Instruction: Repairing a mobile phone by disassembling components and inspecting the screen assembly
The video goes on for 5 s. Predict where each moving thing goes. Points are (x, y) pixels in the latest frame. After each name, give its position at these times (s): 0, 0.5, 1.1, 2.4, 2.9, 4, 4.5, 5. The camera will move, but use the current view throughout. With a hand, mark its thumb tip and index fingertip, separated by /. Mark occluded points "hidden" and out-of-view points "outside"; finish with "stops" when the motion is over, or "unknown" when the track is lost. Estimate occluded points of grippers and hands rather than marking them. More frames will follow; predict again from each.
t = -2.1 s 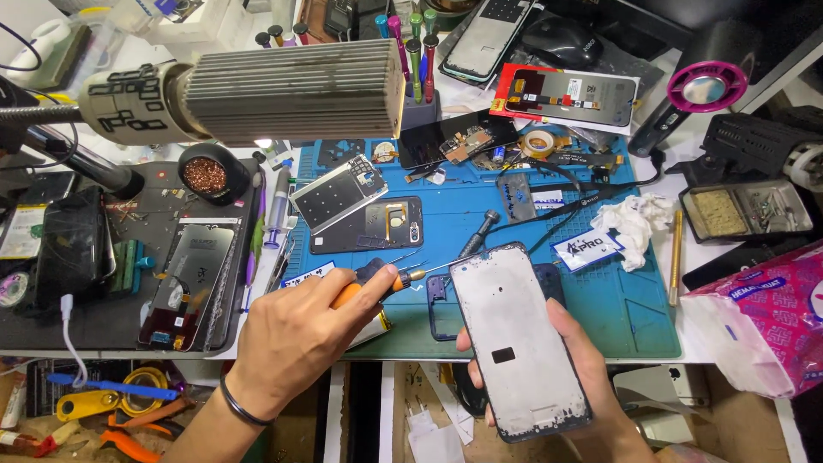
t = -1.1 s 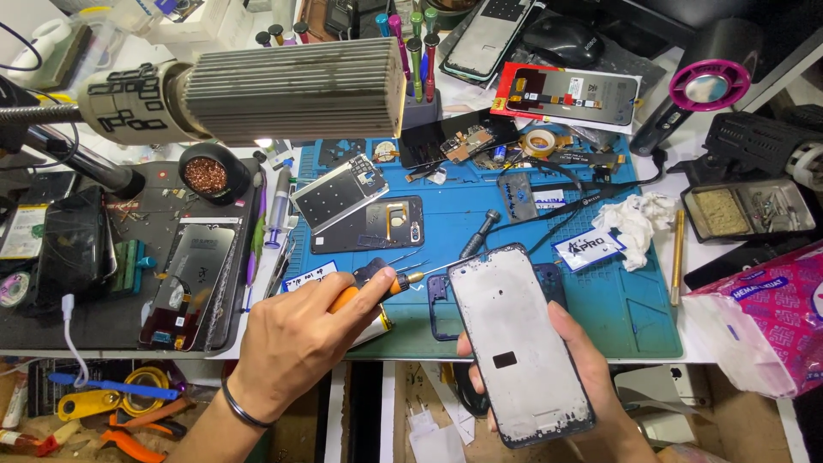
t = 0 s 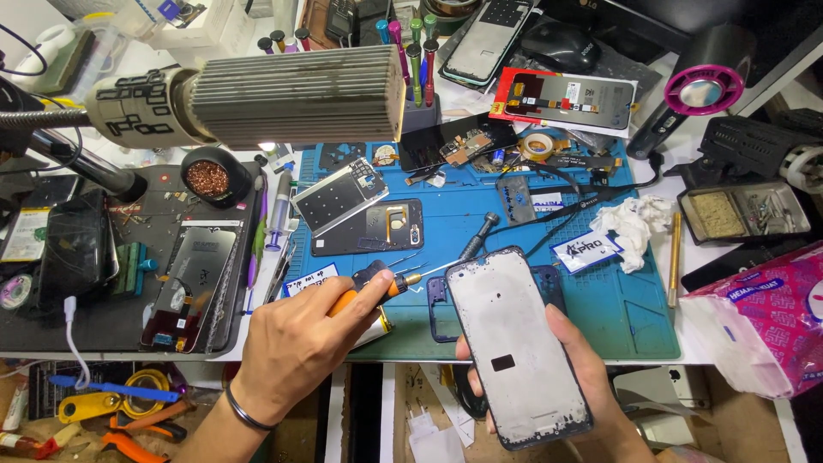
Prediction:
silver phone frame with black edges: (518, 347) (518, 348) (519, 348) (535, 329) (563, 317) (552, 338) (550, 343) (576, 326)
orange and black rotary tool: (360, 295) (357, 294) (359, 295) (383, 329) (463, 404) (470, 365) (477, 350) (458, 370)
left hand: (373, 298)/(389, 273) (370, 296)/(386, 271) (372, 297)/(385, 272) (384, 358)/(384, 301) (462, 435)/(458, 369) (470, 402)/(460, 339) (474, 389)/(464, 323) (463, 404)/(449, 338)
right hand: (550, 306)/(469, 311) (550, 307)/(469, 312) (551, 306)/(469, 310) (584, 316)/(508, 282) (608, 333)/(521, 288) (599, 345)/(504, 303) (598, 354)/(508, 302) (624, 340)/(530, 294)

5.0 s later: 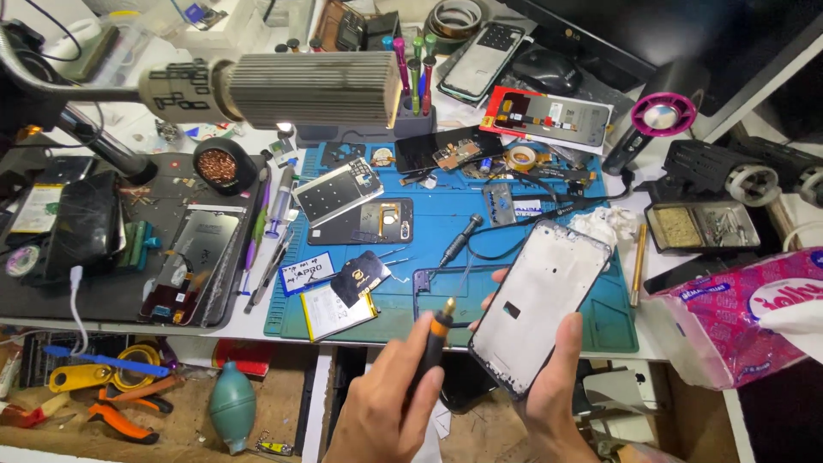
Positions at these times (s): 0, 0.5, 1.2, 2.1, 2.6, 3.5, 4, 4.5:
silver phone frame with black edges: (540, 307) (549, 309) (545, 313) (545, 314) (562, 306) (550, 314) (547, 316) (575, 305)
orange and black rotary tool: (435, 345) (462, 356) (465, 354) (462, 347) (433, 401) (453, 354) (482, 305) (443, 390)
left hand: (437, 376)/(429, 316) (459, 386)/(453, 331) (460, 378)/(454, 325) (459, 374)/(453, 319) (429, 422)/(427, 372) (446, 375)/(445, 328) (475, 334)/(472, 283) (437, 412)/(438, 362)
right hand: (578, 316)/(503, 281) (582, 328)/(526, 270) (578, 332)/(516, 278) (582, 327)/(514, 276) (602, 330)/(540, 269) (590, 338)/(524, 277) (591, 336)/(508, 275) (614, 332)/(546, 271)

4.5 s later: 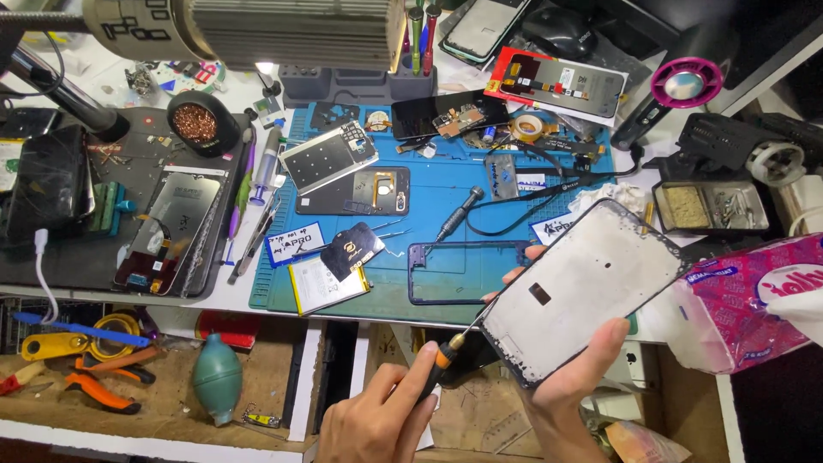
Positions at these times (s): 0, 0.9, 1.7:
silver phone frame with black edges: (581, 291) (578, 291) (655, 352)
orange and black rotary tool: (435, 372) (404, 383) (444, 450)
left hand: (427, 394)/(430, 343) (398, 400)/(406, 355) (442, 461)/(444, 416)
right hand: (624, 321)/(551, 253) (626, 314)/(554, 251) (624, 372)/(618, 303)

